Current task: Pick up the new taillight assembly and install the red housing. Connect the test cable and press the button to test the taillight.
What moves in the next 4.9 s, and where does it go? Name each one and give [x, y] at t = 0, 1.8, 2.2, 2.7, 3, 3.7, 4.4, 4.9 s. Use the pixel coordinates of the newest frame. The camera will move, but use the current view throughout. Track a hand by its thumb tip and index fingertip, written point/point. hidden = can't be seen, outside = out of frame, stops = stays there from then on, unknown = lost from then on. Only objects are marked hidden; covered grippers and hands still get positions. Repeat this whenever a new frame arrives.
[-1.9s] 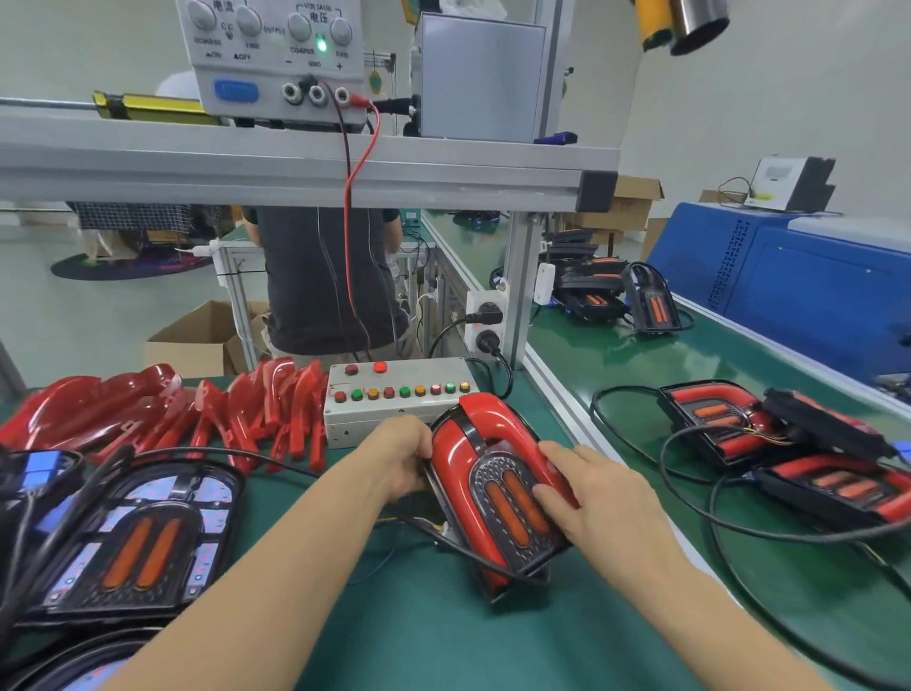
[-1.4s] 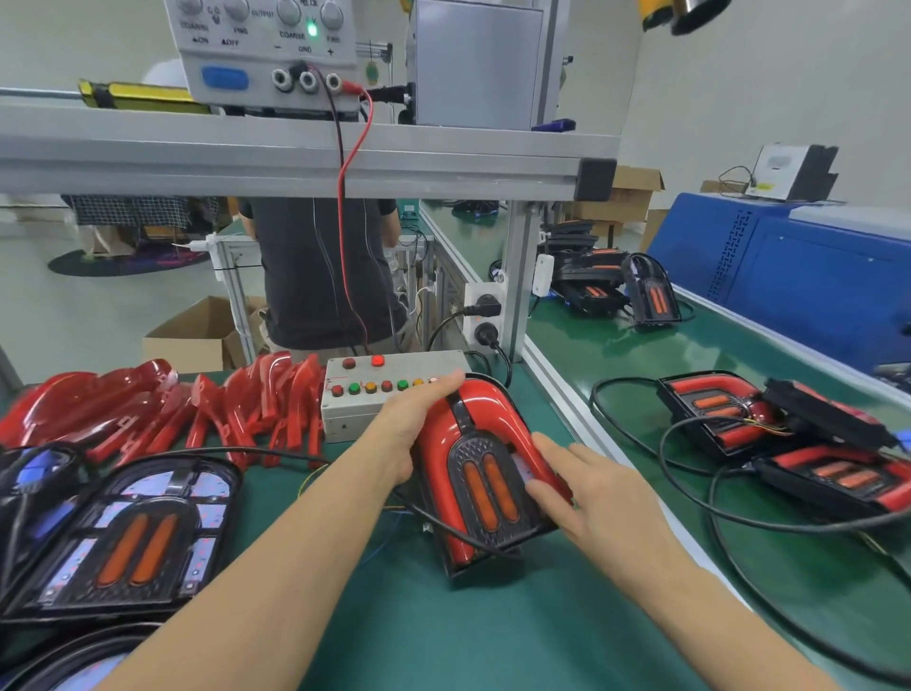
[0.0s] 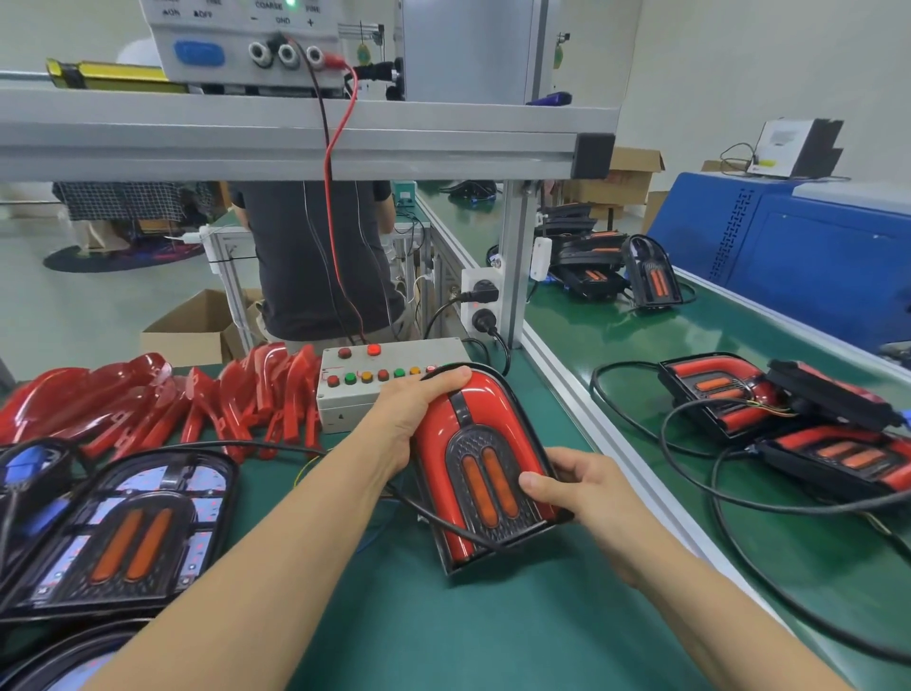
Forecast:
black taillight assembly with cable: [484, 470] [641, 381] [541, 462] [540, 463] [532, 458] [544, 451] [508, 477] [514, 466]
curved red housing piece: [515, 432] [645, 372] [567, 443] [551, 433] stops
white test connector with colored wires: [421, 512] [421, 512] [421, 512] [421, 512] [421, 512] [421, 512] [421, 512] [428, 491]
left hand: [476, 374]/[464, 386] [134, 452]/[153, 459] [165, 404]/[170, 399] [270, 318]/[298, 290] [278, 294]/[302, 277] [434, 527]/[424, 534] [409, 473]/[439, 483] [397, 487]/[423, 490]
right hand: [516, 480]/[505, 461] [710, 345]/[644, 341] [563, 400]/[532, 438] [609, 352]/[574, 397] [522, 490]/[539, 513] [505, 508]/[465, 462] [477, 451]/[475, 412] [485, 443]/[458, 409]

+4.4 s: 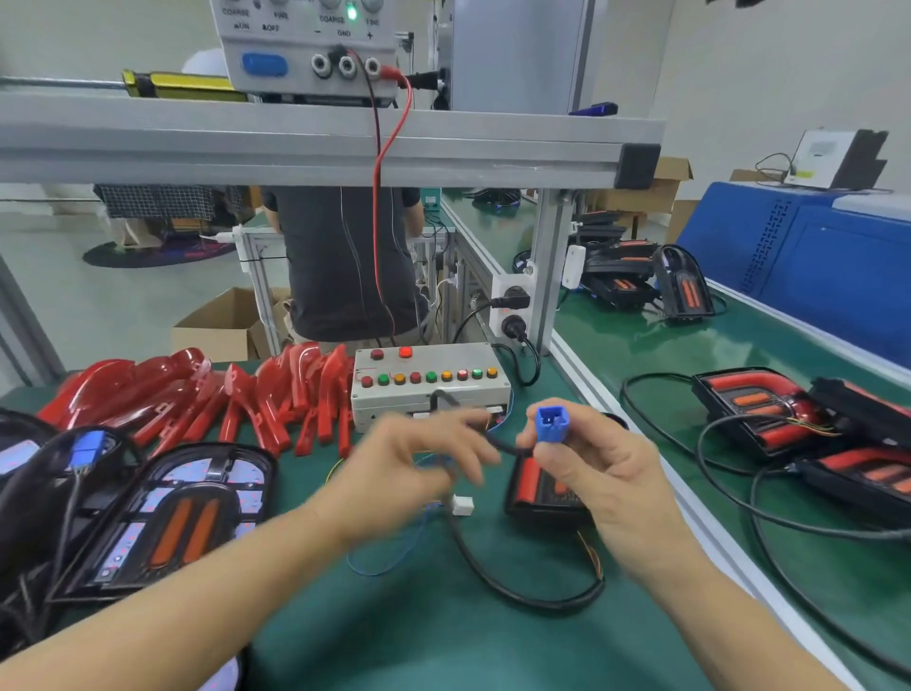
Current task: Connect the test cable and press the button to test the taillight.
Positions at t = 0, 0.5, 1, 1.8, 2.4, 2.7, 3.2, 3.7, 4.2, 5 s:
black taillight assembly with cable: [548, 484] [551, 474] [544, 470] [566, 456] [552, 463] [578, 462] [550, 460] stops
curved red housing piece: [609, 443] [609, 443] [609, 443] [609, 443] [609, 443] [622, 439] [585, 427] [586, 437] [584, 436] [598, 435]
white test connector with colored wires: [461, 506] [463, 495] [390, 451] [431, 444] [407, 432] [414, 485] [446, 514] [461, 532] stops
left hand: [449, 476]/[482, 487] [429, 489]/[455, 493] [361, 447]/[371, 447] [425, 445]/[431, 446] [402, 439]/[412, 435] [403, 490]/[415, 489] [446, 510]/[456, 512] [344, 404]/[349, 349] [346, 409]/[366, 361] [345, 397]/[370, 362]
right hand: [523, 457]/[523, 418] [525, 449]/[501, 415] [549, 443]/[535, 443] [458, 447]/[452, 449] [586, 408]/[648, 386] [596, 458]/[588, 454] [568, 450]/[557, 447] [600, 433]/[562, 449] [599, 439]/[556, 449] [597, 441]/[561, 438]

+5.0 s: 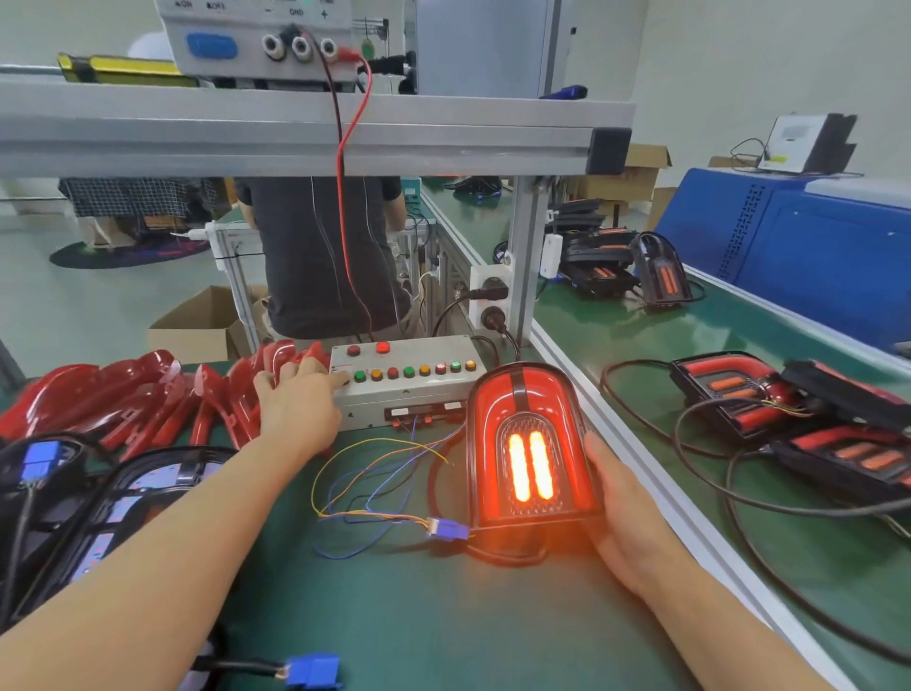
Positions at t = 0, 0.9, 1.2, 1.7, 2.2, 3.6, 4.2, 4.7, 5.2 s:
black taillight assembly with cable: [530, 450] [534, 446] [536, 445] [539, 443] [540, 444] [544, 442] [561, 454] [548, 457] [563, 457]
curved red housing piece: [567, 427] [569, 423] [571, 424] [575, 421] [577, 422] [582, 421] [598, 439] [584, 442] [588, 448]
white test connector with colored wires: [431, 527] [431, 527] [431, 527] [431, 527] [431, 527] [431, 527] [431, 527] [459, 491] [441, 474]
left hand: [321, 396]/[346, 359] [448, 411]/[445, 353] [447, 411]/[449, 355] [437, 413]/[454, 358] [437, 411]/[452, 359] [434, 393]/[454, 355] [458, 443]/[465, 448] [447, 494]/[468, 498] [449, 473]/[453, 477]
right hand: [575, 431]/[540, 429] [578, 437]/[538, 440] [580, 437]/[540, 438] [589, 432]/[549, 432] [589, 433]/[553, 430] [591, 432]/[553, 432] [599, 436]/[571, 445] [594, 442]/[589, 446] [433, 483]/[440, 466]

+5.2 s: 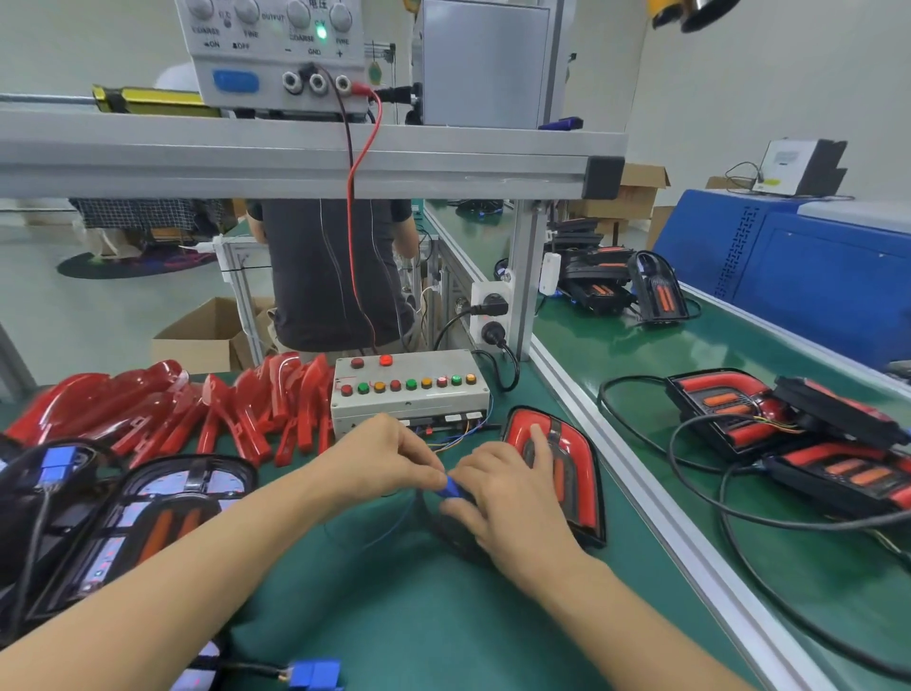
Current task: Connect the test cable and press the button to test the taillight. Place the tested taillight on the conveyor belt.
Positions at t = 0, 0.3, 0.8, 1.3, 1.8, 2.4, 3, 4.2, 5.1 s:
black taillight assembly with cable: [558, 470] [558, 470] [558, 470] [543, 464] [535, 450] [527, 422] [573, 406] [894, 433] [853, 410]
curved red housing piece: [582, 462] [582, 462] [582, 462] [581, 451] [582, 423] [570, 397] [617, 387] outside [907, 395]
white test connector with colored wires: [441, 484] [427, 488] [388, 499] [400, 526] stops
left hand: [449, 483]/[453, 487] [430, 487]/[429, 499] [385, 509]/[400, 505] [439, 504]/[433, 499] [485, 418]/[511, 446] [498, 402]/[532, 431] [498, 402]/[523, 425] [406, 490]/[424, 459] [398, 507]/[419, 470]
right hand: [433, 493]/[441, 476] [429, 490]/[436, 482] [498, 455]/[498, 467] [530, 480]/[574, 479] [540, 489]/[531, 469] [525, 464]/[544, 408] [593, 407]/[583, 399] outside [737, 419]/[825, 373]

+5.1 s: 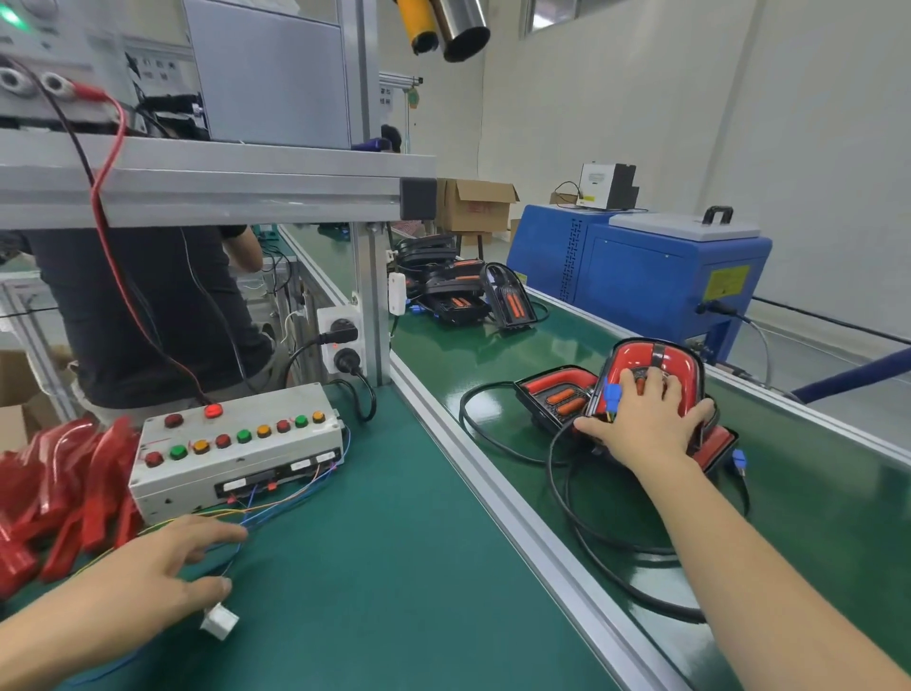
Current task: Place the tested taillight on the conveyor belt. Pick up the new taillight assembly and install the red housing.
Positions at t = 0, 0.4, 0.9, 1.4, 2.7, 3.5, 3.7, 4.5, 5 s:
black taillight assembly with cable: outside outside outside outside [184, 487] [336, 471] [367, 503] [371, 551] [356, 548]
left hand: [226, 594]/[249, 542] [215, 574]/[240, 519] [82, 434]/[121, 425] outside outside outside/[21, 564] outside/[6, 609] outside outside/[25, 627]
right hand: [572, 414]/[631, 362] [584, 415]/[654, 374] [359, 600]/[358, 520] outside/[141, 642] [278, 494]/[223, 504] [395, 476]/[354, 478] [412, 503]/[380, 515] [420, 571]/[418, 591] [410, 559]/[380, 535]

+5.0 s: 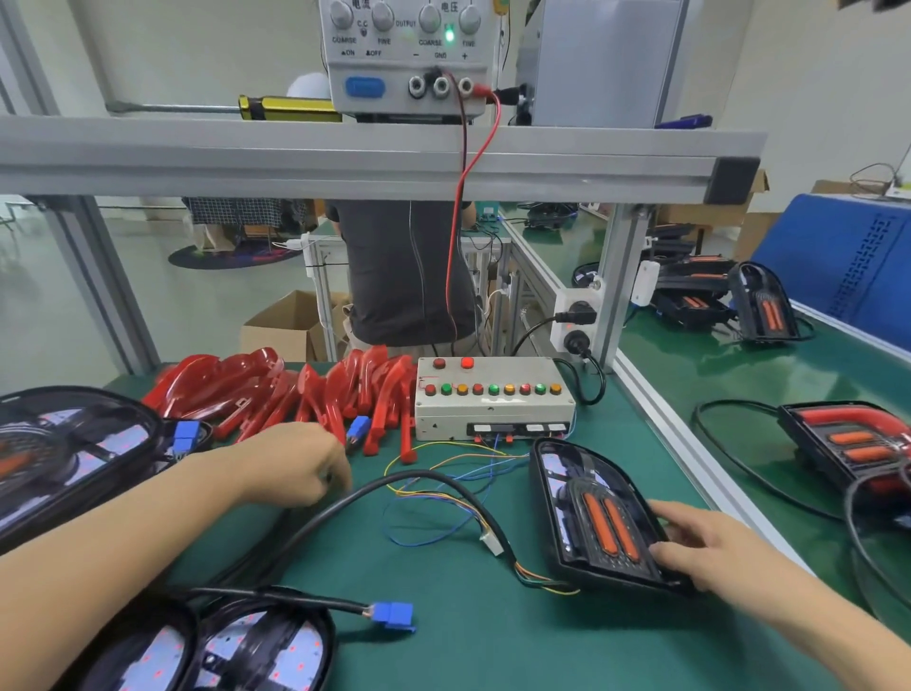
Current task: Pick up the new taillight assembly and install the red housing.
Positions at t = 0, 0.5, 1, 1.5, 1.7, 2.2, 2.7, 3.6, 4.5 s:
black taillight assembly with cable: [608, 519] [603, 518] [604, 530] [604, 530] [604, 530] [597, 517] [603, 484] [562, 445] [603, 468]
curved red housing piece: hidden [396, 378] [458, 354] [574, 413] [584, 422] [616, 453] [538, 473] [520, 455] [541, 469]
left hand: [317, 472]/[352, 482] [397, 397]/[380, 400] [433, 375]/[417, 384] [585, 466]/[562, 452] [593, 480]/[602, 443] [566, 442]/[557, 458] [525, 408]/[549, 429] [512, 386]/[496, 374] [543, 403]/[541, 401]
right hand: [645, 551]/[617, 516] [618, 506]/[617, 469] [565, 451]/[551, 430] [559, 425]/[534, 432] [566, 434]/[542, 442] [604, 485]/[590, 445] [562, 622]/[568, 529] [603, 513]/[618, 501] [564, 563]/[554, 509]

